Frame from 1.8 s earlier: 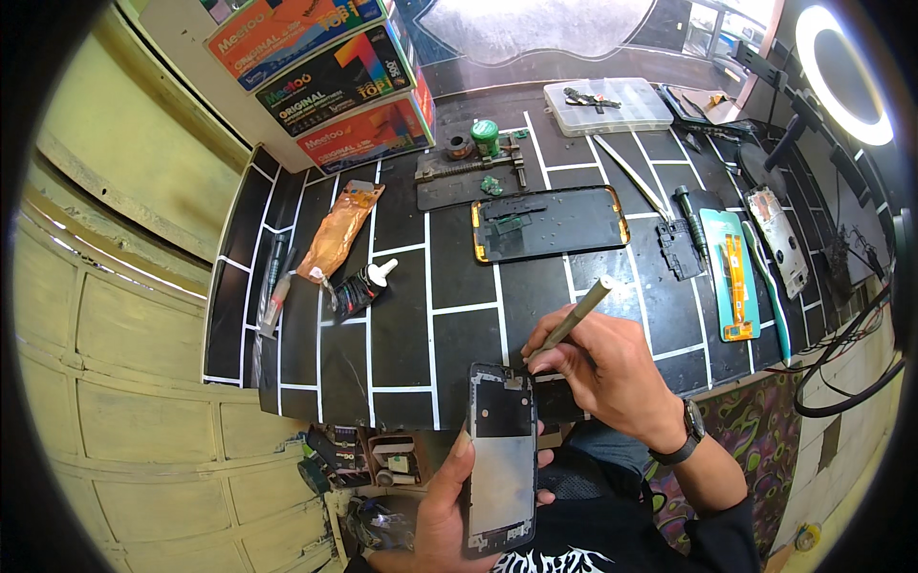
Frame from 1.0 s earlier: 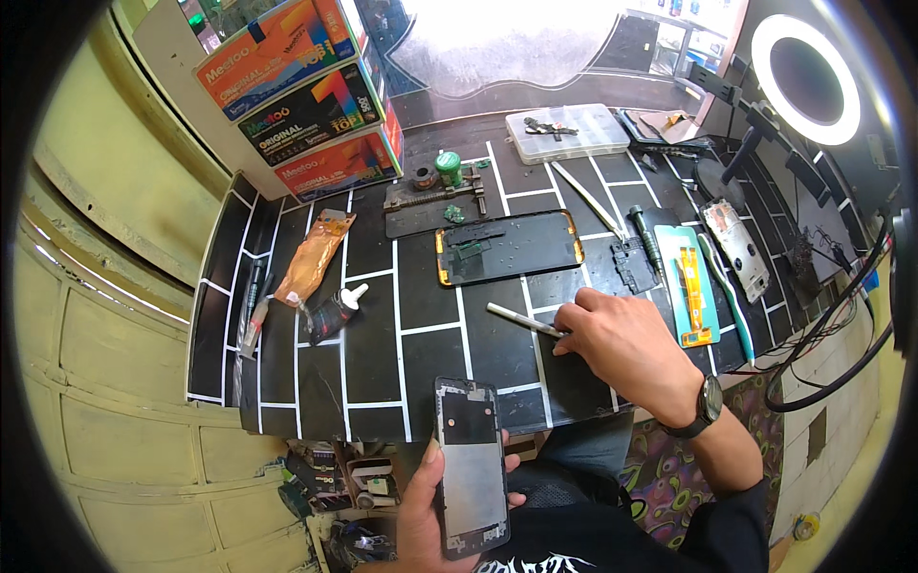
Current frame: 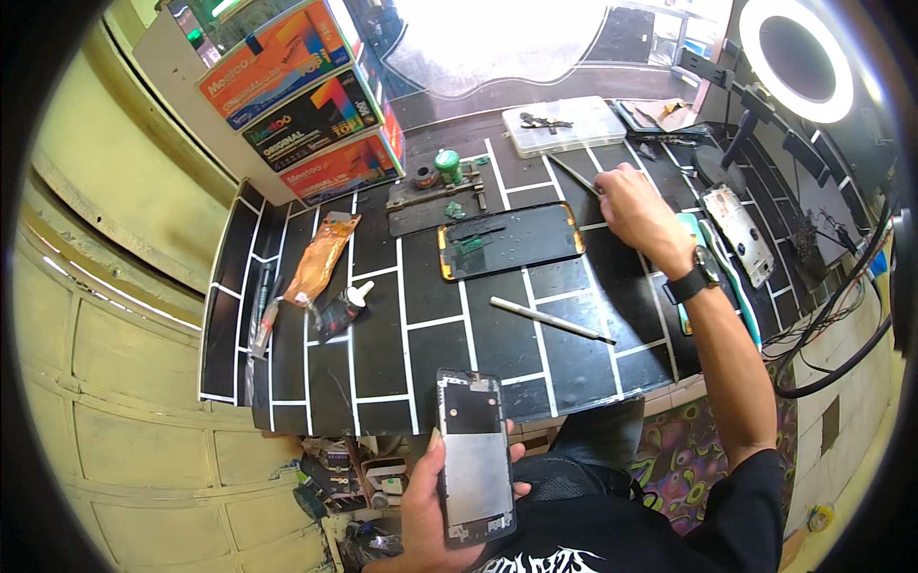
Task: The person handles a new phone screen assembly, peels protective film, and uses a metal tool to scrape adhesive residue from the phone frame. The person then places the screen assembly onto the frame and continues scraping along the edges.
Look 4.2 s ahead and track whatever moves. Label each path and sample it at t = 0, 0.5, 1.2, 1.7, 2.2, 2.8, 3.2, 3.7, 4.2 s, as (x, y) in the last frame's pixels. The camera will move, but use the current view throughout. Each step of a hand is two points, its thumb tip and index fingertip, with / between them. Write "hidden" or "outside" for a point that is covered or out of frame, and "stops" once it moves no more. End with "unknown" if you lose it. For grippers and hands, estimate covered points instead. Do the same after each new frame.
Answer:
curved metal tweezers: (588, 188) (587, 187) (594, 269) (563, 361) (555, 375) (558, 384) stops
right hand: (605, 198)/(601, 188) (595, 202)/(598, 189) (608, 274)/(599, 241) (524, 380)/(517, 360) (525, 390)/(516, 372) (525, 396)/(517, 378) (531, 397)/(524, 381) (519, 396)/(514, 382) (532, 395)/(526, 380)

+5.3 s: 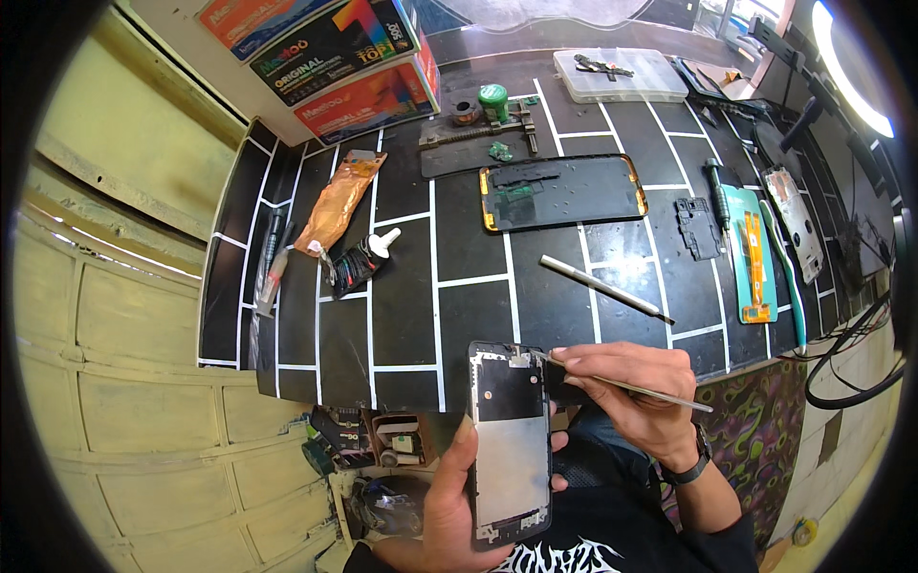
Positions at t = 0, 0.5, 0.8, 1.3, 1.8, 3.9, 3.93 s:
black phone frame with silver plate: (511, 444) (511, 444) (512, 443) (510, 444) (512, 444) (491, 475) (491, 474)
curved metal tweezers: (628, 385) (632, 380) (629, 378) (629, 387) (628, 387) (555, 318) (555, 318)
left hand: (453, 426)/(521, 401) (454, 425)/(521, 403) (450, 423)/(517, 400) (450, 424)/(521, 401) (451, 424)/(519, 399) (422, 479)/(502, 437) (424, 479)/(503, 437)
right hand: (573, 383)/(566, 361) (576, 377)/(571, 359) (571, 374)/(570, 354) (579, 379)/(575, 361) (575, 376)/(573, 361) (533, 389)/(524, 359) (528, 389)/(520, 360)

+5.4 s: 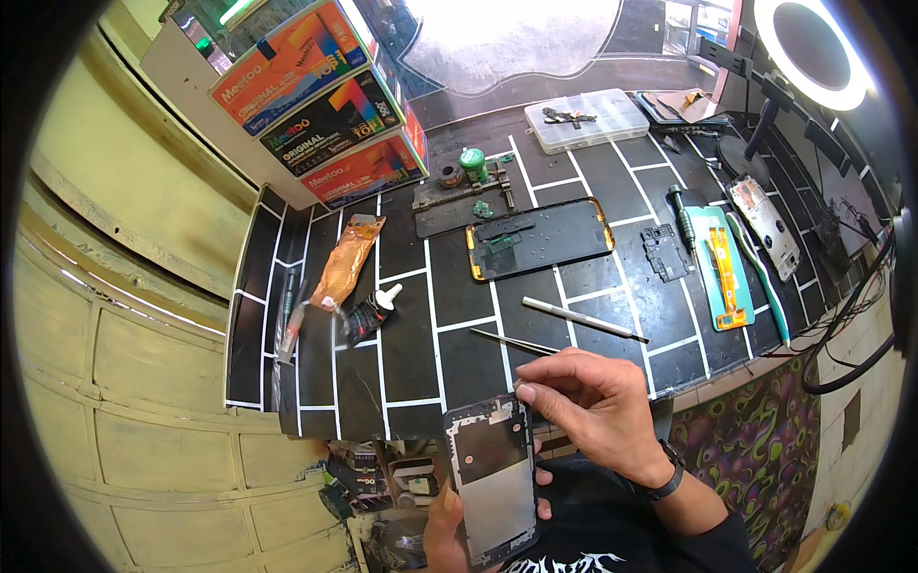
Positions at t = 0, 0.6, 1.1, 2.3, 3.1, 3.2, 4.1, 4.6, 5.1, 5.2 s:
black phone frame with silver plate: (492, 478) (497, 479) (505, 483) (510, 485) (513, 475) (521, 475) (526, 422) (513, 369) (499, 367) (488, 367)
left hand: (441, 491)/(504, 439) (435, 485)/(506, 435) (448, 486)/(516, 454) (455, 489)/(521, 460) (456, 475)/(519, 447) (456, 468)/(524, 444) (453, 402)/(525, 385) (428, 357)/(523, 316) (401, 369)/(510, 307) (392, 376)/(496, 305)
right hand: (528, 391)/(519, 365) (536, 395)/(527, 365) (537, 407)/(528, 364) (543, 415)/(530, 386) (558, 379)/(551, 375) (581, 358)/(558, 355) (576, 415)/(509, 395) (512, 514)/(489, 508) (501, 503)/(506, 489) (492, 506)/(498, 491)

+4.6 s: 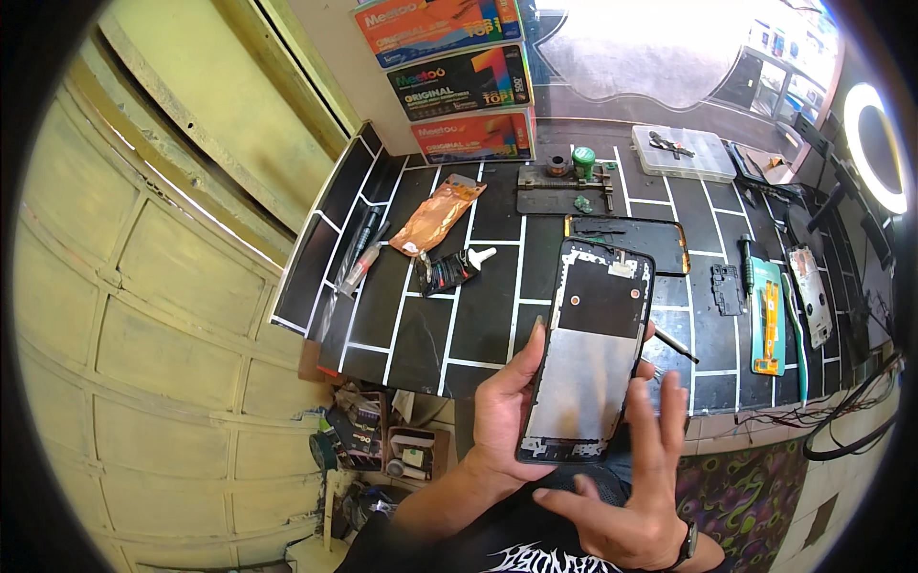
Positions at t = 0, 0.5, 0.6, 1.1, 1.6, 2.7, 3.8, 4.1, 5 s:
black phone frame with silver plate: (590, 351) (584, 343) (577, 341) (550, 338) (557, 339) (526, 334) (572, 339) (576, 338) (540, 341)
left hand: (517, 319)/(608, 306) (503, 321)/(609, 292) (497, 324)/(598, 286) (469, 337)/(577, 281) (481, 334)/(580, 284) (462, 354)/(523, 273) (493, 325)/(580, 272) (492, 317)/(586, 269) (461, 354)/(550, 279)
right hand: (552, 491)/(541, 478) (536, 481)/(549, 465) (528, 481)/(542, 466) (542, 476)/(549, 463) (559, 470)/(555, 462) (573, 464)/(550, 473) (549, 510)/(564, 492) (565, 490)/(593, 476) (606, 427)/(633, 394)

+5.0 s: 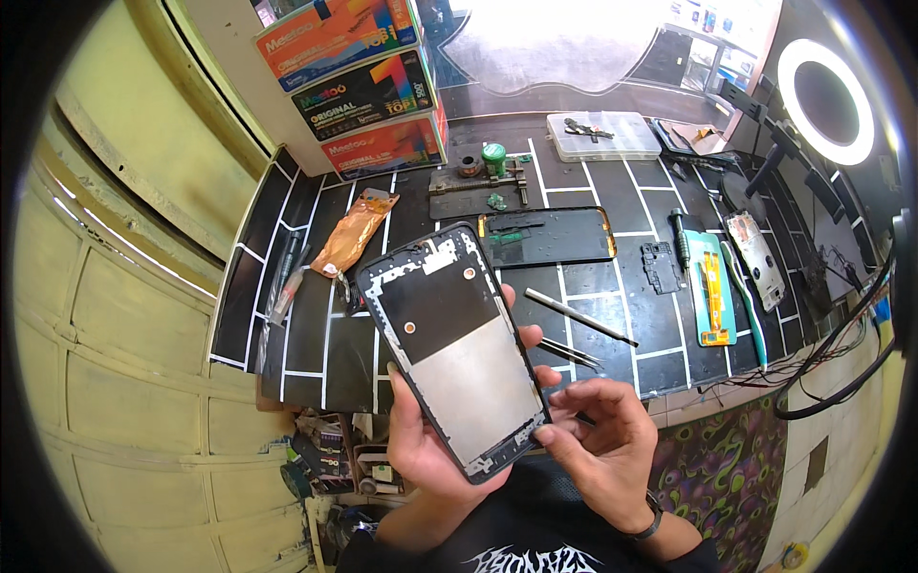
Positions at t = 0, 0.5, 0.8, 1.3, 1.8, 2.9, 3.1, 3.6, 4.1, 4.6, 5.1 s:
black phone frame with silver plate: (455, 351) (443, 355) (425, 373) (414, 408) (406, 415) (424, 437) (420, 441) (461, 385) (478, 410) (501, 427) (515, 405)
curved metal tweezers: (562, 350) (562, 350) (562, 350) (562, 350) (562, 350) (611, 356) (611, 409) (631, 367) (609, 324) (610, 325) (603, 315)
left hand: (371, 375)/(456, 287) (351, 379)/(433, 287) (351, 449)/(450, 311) (338, 468)/(424, 324) (425, 479)/(372, 354) (454, 492)/(375, 385) (451, 491)/(374, 389) (423, 422)/(463, 330) (359, 401)/(541, 391) (414, 417)/(558, 418) (408, 381)/(549, 373)
right hand: (544, 425)/(567, 389) (560, 424)/(564, 397) (513, 498)/(528, 458) (534, 438)/(527, 411) (560, 371)/(555, 338) (582, 383)/(592, 360) (589, 426)/(598, 404) (639, 379)/(622, 360) (605, 332)/(575, 341) (608, 323)/(578, 341) (608, 305)/(579, 320)

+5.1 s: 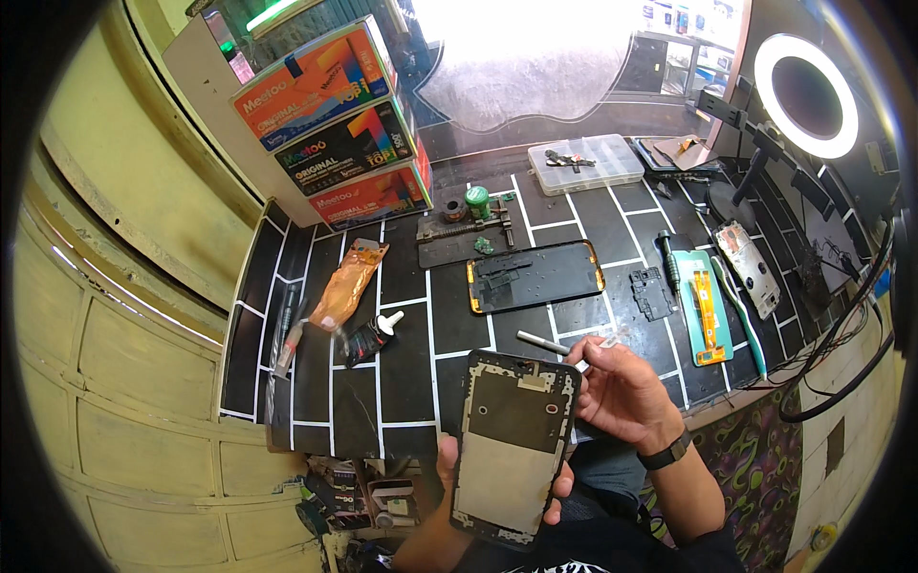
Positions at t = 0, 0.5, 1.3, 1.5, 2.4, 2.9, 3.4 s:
black phone frame with silver plate: (514, 444) (528, 453) (561, 475) (553, 476) (478, 391) (461, 381) (516, 373)
curved metal tweezers: (585, 364) (607, 322) (555, 382) (560, 364) (646, 317) (627, 398) (687, 360)
left hand: (411, 428)/(544, 412) (441, 450)/(561, 428) (529, 491)/(581, 457) (506, 489)/(574, 451) (412, 393)/(496, 356) (420, 395)/(466, 340) (530, 426)/(549, 363)
right hand: (598, 341)/(571, 358) (624, 305)/(592, 313) (543, 438)/(520, 407) (538, 419)/(523, 399) (661, 318)/(611, 249) (617, 414)/(594, 364) (665, 330)/(646, 291)

